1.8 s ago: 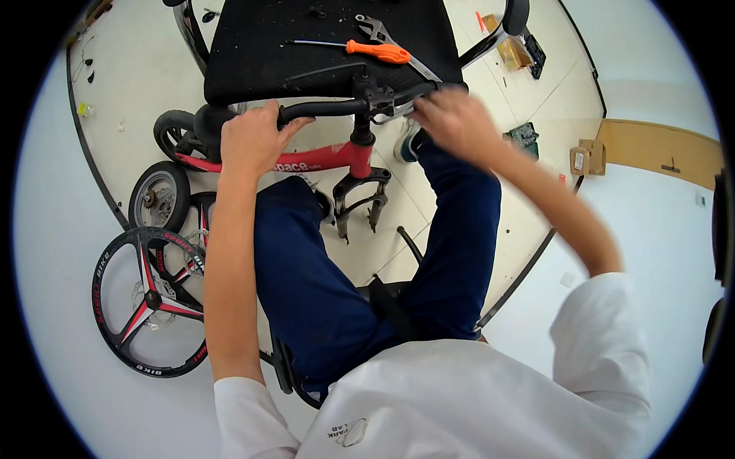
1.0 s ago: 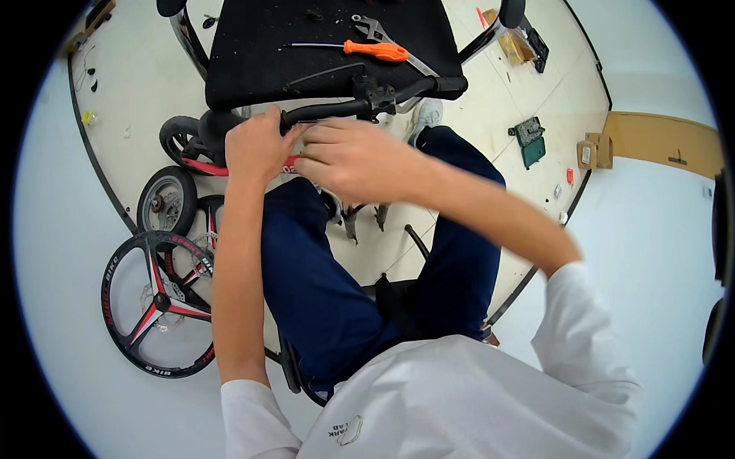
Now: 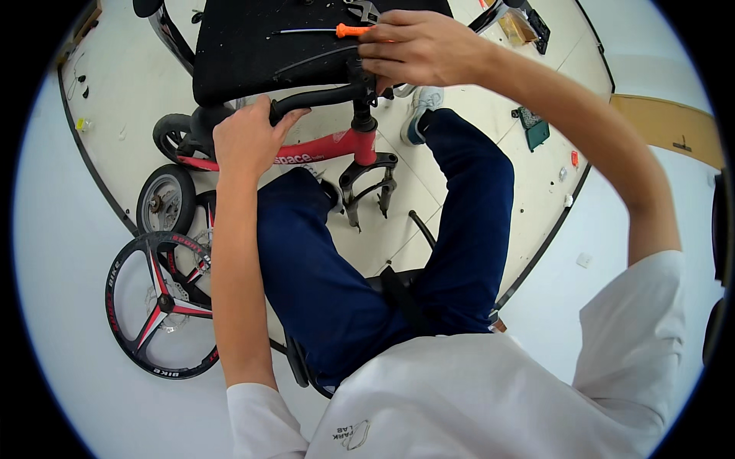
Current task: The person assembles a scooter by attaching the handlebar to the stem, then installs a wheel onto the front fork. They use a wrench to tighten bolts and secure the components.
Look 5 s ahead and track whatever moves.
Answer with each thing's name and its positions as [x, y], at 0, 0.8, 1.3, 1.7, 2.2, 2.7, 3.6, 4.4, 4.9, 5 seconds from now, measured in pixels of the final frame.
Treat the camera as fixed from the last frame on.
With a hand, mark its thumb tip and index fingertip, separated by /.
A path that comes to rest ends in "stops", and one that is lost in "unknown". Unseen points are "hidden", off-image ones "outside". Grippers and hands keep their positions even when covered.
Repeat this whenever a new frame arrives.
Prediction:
red bike frame with black handlebar and fork: [354, 143] [366, 138] [365, 136] [364, 134] [379, 133] [380, 130] [393, 136] [389, 130] [396, 163] [392, 159]
small hex key: hidden [392, 111] [391, 103] [386, 99] [414, 94] [406, 98] [419, 95] [399, 85] [393, 109] [392, 114]
left hand: [307, 110]/[266, 117] [319, 104]/[276, 105] [314, 105]/[273, 107] [317, 104]/[275, 109] [319, 102]/[275, 110] [322, 100]/[277, 107] [346, 101]/[299, 74] [389, 90]/[361, 63] [406, 91]/[365, 61] [401, 94]/[366, 60]
right hand: [389, 74]/[366, 55] [394, 122]/[391, 139] [387, 114]/[389, 124] [387, 104]/[379, 131] [421, 100]/[417, 108] [411, 109]/[416, 107] [430, 98]/[426, 112] [409, 106]/[413, 96] [417, 110]/[413, 117] [414, 103]/[401, 116]

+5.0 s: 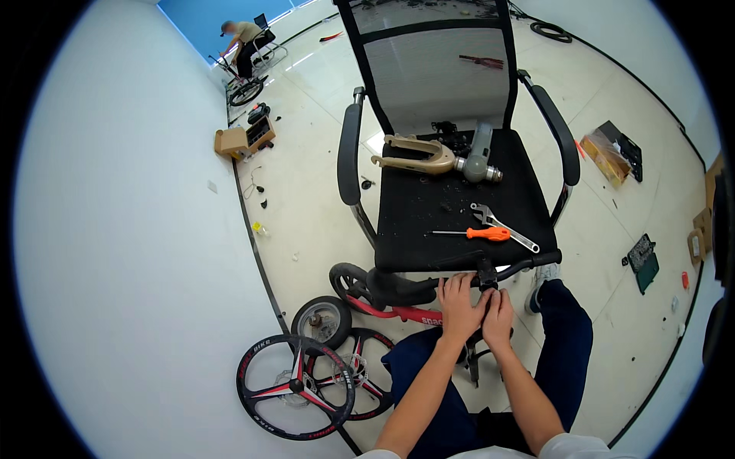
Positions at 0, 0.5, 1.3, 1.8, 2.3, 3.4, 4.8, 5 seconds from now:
red bike frame with black handlebar and fork: [480, 318] [488, 315] [506, 320] [510, 317] [494, 318] [507, 330] [497, 317] [490, 320]
small hex key: [492, 295] [487, 309] [499, 307] [506, 306] hidden [502, 312] hidden hidden
left hand: [487, 289]/[473, 273] [480, 314]/[480, 318] [548, 278]/[545, 274] [499, 328]/[502, 319] [485, 266]/[490, 256] [508, 326]/[492, 317] [547, 304]/[550, 284] [522, 334]/[529, 316]
right hand: [495, 292]/[491, 298] [508, 290]/[495, 296] [535, 300]/[528, 302] [527, 309]/[523, 298] [505, 292]/[507, 282] [529, 293]/[529, 275] [541, 262]/[537, 258] [535, 264]/[531, 262]

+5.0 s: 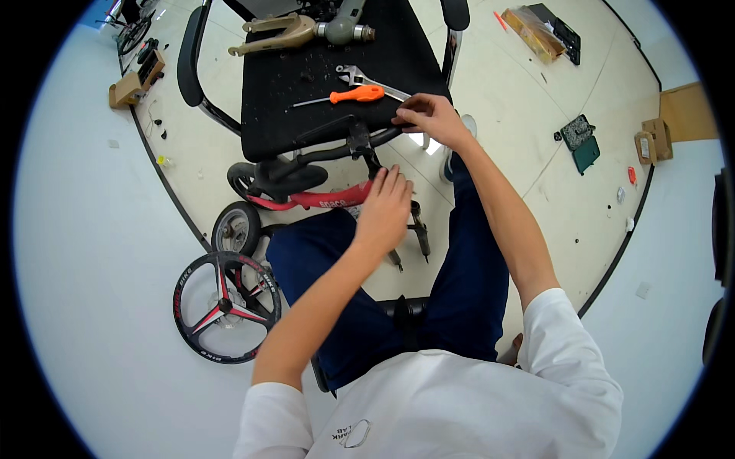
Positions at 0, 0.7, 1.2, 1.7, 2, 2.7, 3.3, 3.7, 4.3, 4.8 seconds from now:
red bike frame with black handlebar and fork: [363, 192] [399, 197] [392, 195] [388, 185] [394, 190] [395, 203] [380, 187] [380, 187] [375, 181] [374, 172]
small hex key: hidden hidden hidden [338, 124] hidden hidden [375, 175] [358, 161] [365, 136] [369, 90]
left hand: [402, 206]/[407, 181] [398, 180]/[386, 169] [363, 145]/[364, 142] [328, 109]/[332, 117] [368, 69]/[362, 90] [472, 226]/[449, 229] [331, 152]/[348, 182] [349, 153]/[356, 155] [359, 121]/[360, 130] [381, 102]/[371, 107]
right hand: [401, 111]/[400, 110] [420, 100]/[418, 99] [421, 100]/[421, 101] [421, 90]/[418, 91] [420, 91]/[419, 90] [442, 87]/[432, 96] [391, 173]/[383, 182] [383, 152]/[378, 156] [382, 141]/[372, 146] [385, 131]/[379, 135]

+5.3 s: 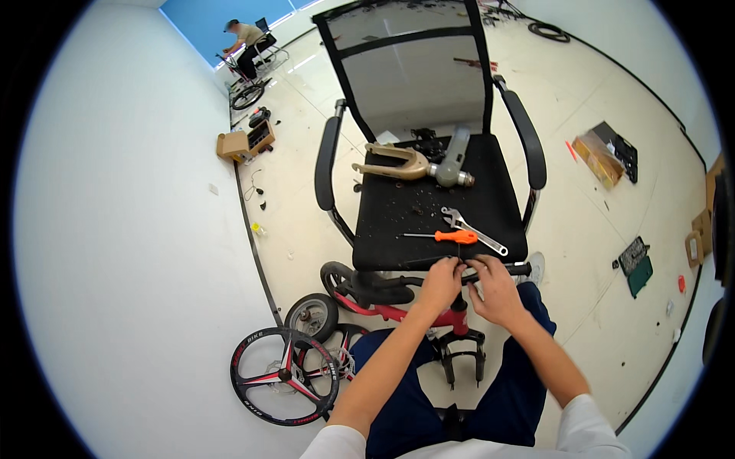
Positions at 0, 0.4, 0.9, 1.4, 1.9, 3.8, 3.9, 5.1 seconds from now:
red bike frame with black handlebar and fork: [452, 318] [443, 314] [442, 313] [446, 312] [470, 336] [419, 357] [425, 356] [483, 341]
small hex key: [461, 252] [468, 257] [476, 261] [490, 306] [483, 320] hidden hidden hidden
long black hex key: [431, 254] [431, 254] [431, 254] [431, 254] [431, 254] hidden [448, 276] [474, 212]
left hand: [461, 268]/[458, 265] [436, 282]/[431, 261] [427, 288]/[416, 278] [432, 287]/[420, 274] [467, 323]/[446, 319] [452, 379]/[454, 369] [447, 375]/[448, 366] [477, 363]/[479, 350]
right hand: [474, 285]/[473, 262] [460, 279]/[461, 266] [476, 260]/[486, 267] [488, 309]/[484, 311] [489, 316]/[483, 322] [420, 347]/[421, 339] [423, 322]/[427, 305] [472, 386]/[462, 396]

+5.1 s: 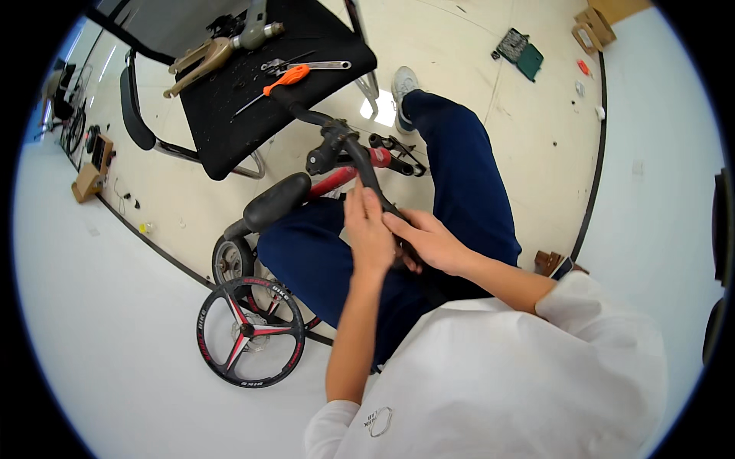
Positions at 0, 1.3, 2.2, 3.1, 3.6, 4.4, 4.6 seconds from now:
red bike frame with black handlebar and fork: [365, 163] [387, 152] [365, 179] [318, 260] [346, 326] [289, 355] [276, 354]
left hand: [370, 190]/[366, 175] [384, 155]/[375, 165] [265, 232]/[279, 268] [221, 381]/[254, 368] [234, 409]/[268, 405] [222, 412]/[249, 404] [215, 402]/[243, 398]
right hand: [385, 223]/[387, 242] [399, 140]/[401, 156] [396, 144]/[402, 160] [363, 148]/[406, 146] [398, 227]/[446, 221] [386, 263]/[402, 221] [424, 292]/[422, 256]

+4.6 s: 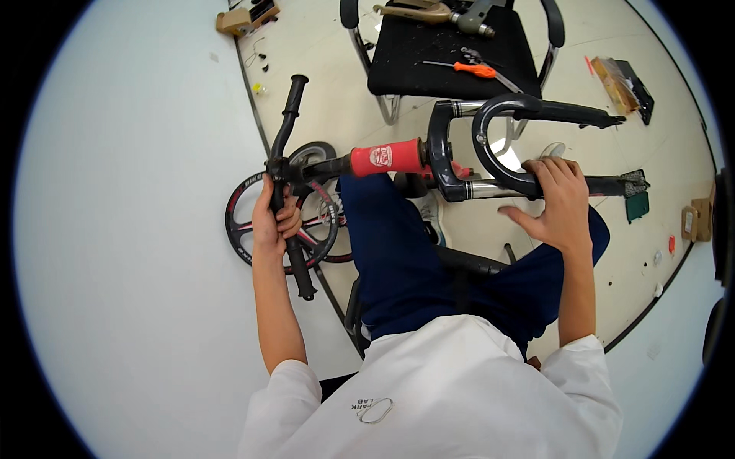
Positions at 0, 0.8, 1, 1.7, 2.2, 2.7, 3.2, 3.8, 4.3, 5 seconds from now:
red bike frame with black handlebar and fork: [386, 158] [392, 146] [392, 146] [433, 137] [402, 157] [458, 154] [490, 139] [449, 151] [442, 153] [476, 143]
left hand: [261, 176]/[287, 195] [286, 161]/[301, 181] [285, 160]/[302, 178] [337, 150]/[322, 152] [347, 157]/[333, 160] [339, 168]/[328, 173] [356, 157]/[344, 163] [342, 174]/[325, 180] [340, 175]/[324, 180] [366, 167]/[345, 165]
right hand: [515, 195]/[531, 167] [522, 173]/[526, 144] [522, 175]/[527, 146] [554, 152]/[555, 146] [610, 197]/[625, 189] [649, 157]/[651, 178] [661, 115]/[664, 123] [677, 119]/[681, 120] [639, 135]/[649, 131] [637, 143]/[615, 127]

